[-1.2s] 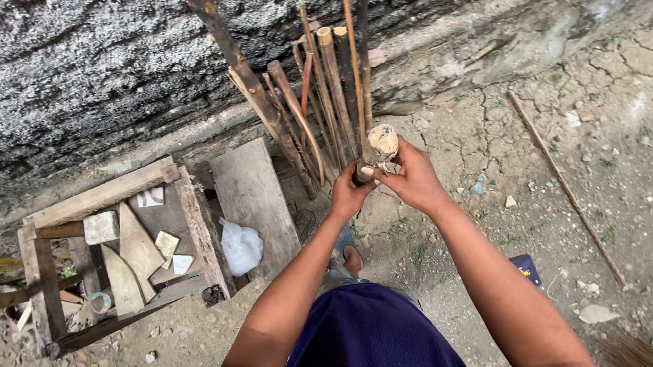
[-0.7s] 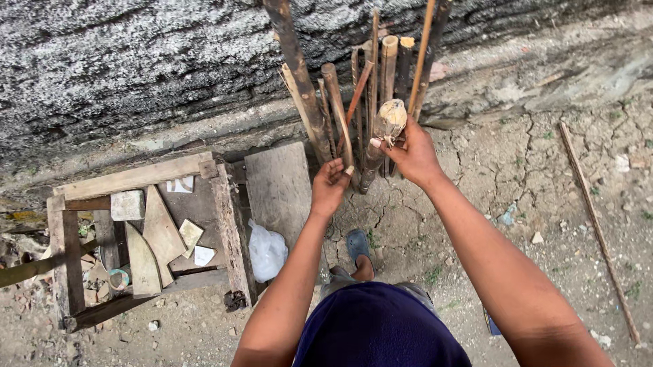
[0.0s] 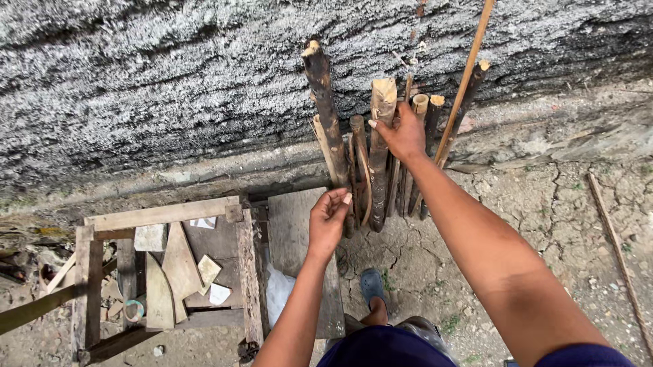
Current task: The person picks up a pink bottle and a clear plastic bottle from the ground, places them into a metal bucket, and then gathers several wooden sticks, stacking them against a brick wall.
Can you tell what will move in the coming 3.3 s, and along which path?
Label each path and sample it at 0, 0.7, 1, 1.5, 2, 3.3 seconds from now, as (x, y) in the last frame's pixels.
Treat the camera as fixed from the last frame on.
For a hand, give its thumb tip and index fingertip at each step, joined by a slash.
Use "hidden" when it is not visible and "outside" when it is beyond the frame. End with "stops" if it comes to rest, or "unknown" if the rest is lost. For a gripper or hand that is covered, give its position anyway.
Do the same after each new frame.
thick wooden stick with pale cut end: (380, 149) (376, 143) (368, 137) stops
left hand: (347, 200)/(346, 191) (348, 200)/(347, 193) (357, 204)/(356, 197) (400, 228)/(400, 220) (475, 300)/(476, 289) outside
right hand: (376, 123)/(388, 106) (378, 119)/(391, 104) (389, 149)/(397, 137) (432, 211)/(431, 207) (515, 317)/(510, 311) outside

